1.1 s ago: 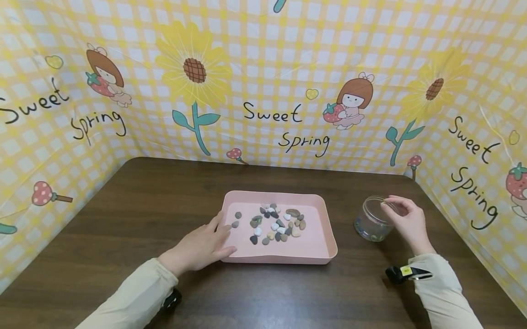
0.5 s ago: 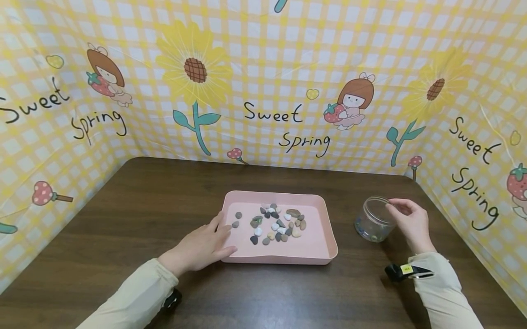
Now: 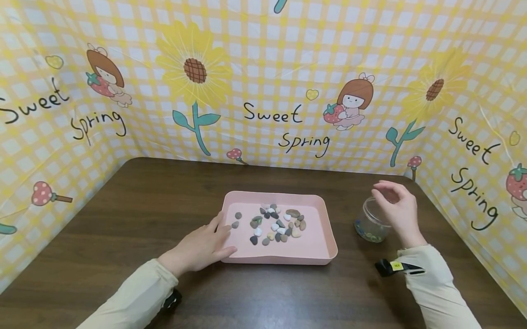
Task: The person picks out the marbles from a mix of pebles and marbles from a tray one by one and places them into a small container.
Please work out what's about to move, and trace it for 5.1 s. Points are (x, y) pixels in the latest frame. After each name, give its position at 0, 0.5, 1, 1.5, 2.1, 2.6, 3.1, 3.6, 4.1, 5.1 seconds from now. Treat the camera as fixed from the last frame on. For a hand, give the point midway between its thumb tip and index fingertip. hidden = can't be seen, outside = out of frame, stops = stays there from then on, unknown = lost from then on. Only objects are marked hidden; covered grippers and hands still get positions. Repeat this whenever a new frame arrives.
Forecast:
green glass marble: (259, 220) (259, 220) (259, 220) (259, 220) (259, 220) (259, 221) (259, 221) (260, 218) (263, 212) (273, 206)
right hand: (364, 188) (322, 179) (288, 187) (261, 202) (253, 210) (252, 220) (252, 221) (253, 217) (256, 211) (268, 205)

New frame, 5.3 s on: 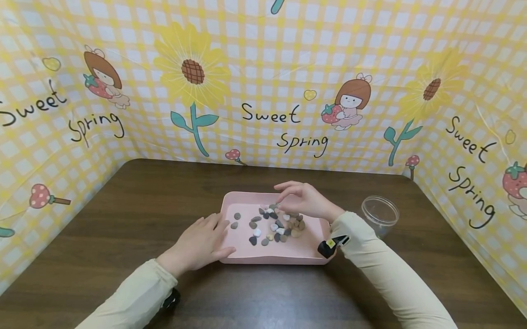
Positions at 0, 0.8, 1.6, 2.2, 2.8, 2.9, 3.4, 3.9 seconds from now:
green glass marble: (275, 206) (291, 201) (319, 196) (345, 196) (374, 195) (377, 196) (383, 199) hidden
right hand: (269, 205) (283, 201) (312, 197) (337, 198) (364, 197) (366, 196) (373, 199) (376, 203)

